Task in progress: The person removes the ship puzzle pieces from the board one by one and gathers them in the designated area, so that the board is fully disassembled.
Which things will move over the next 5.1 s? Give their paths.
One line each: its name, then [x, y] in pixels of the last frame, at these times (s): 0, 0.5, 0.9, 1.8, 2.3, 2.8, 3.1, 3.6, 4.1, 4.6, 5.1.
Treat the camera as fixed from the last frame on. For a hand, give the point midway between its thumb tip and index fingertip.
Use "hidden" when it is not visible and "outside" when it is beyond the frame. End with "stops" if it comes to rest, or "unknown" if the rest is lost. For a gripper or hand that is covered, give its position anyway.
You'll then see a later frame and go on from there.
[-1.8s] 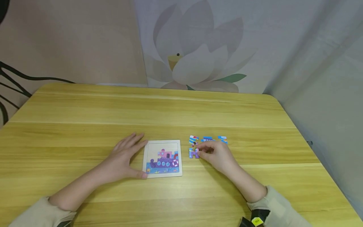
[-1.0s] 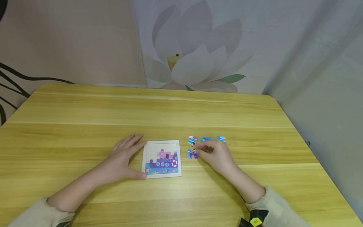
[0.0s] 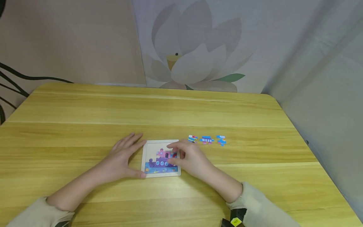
pink ship cabin puzzle piece: [162, 156] [162, 156] [162, 156] [161, 156] [162, 155] [162, 155] [162, 155] [163, 155] [164, 154] [167, 152] [173, 150]
right hand: [164, 154] [158, 155] [158, 157] [157, 157] [158, 156] [158, 156] [158, 156] [161, 153] [162, 152] [165, 150] [171, 147]

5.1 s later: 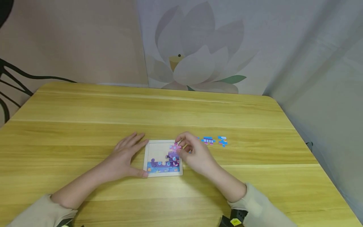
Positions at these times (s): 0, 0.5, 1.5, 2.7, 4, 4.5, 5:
pink ship cabin puzzle piece: [175, 150] [188, 152] [210, 154] stops
right hand: [173, 147] [186, 148] [207, 149] [204, 149] [174, 154] [170, 156] [170, 156]

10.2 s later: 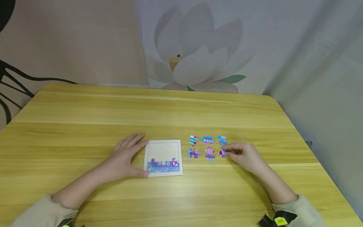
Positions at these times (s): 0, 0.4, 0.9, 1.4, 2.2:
right hand: [221, 152] [220, 148] [210, 149] [191, 152] [168, 160]

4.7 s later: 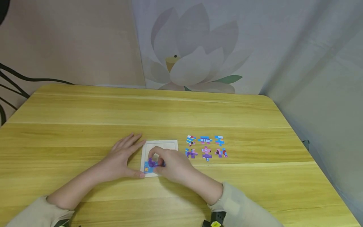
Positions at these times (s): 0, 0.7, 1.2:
right hand: [149, 165] [150, 162] [153, 159]

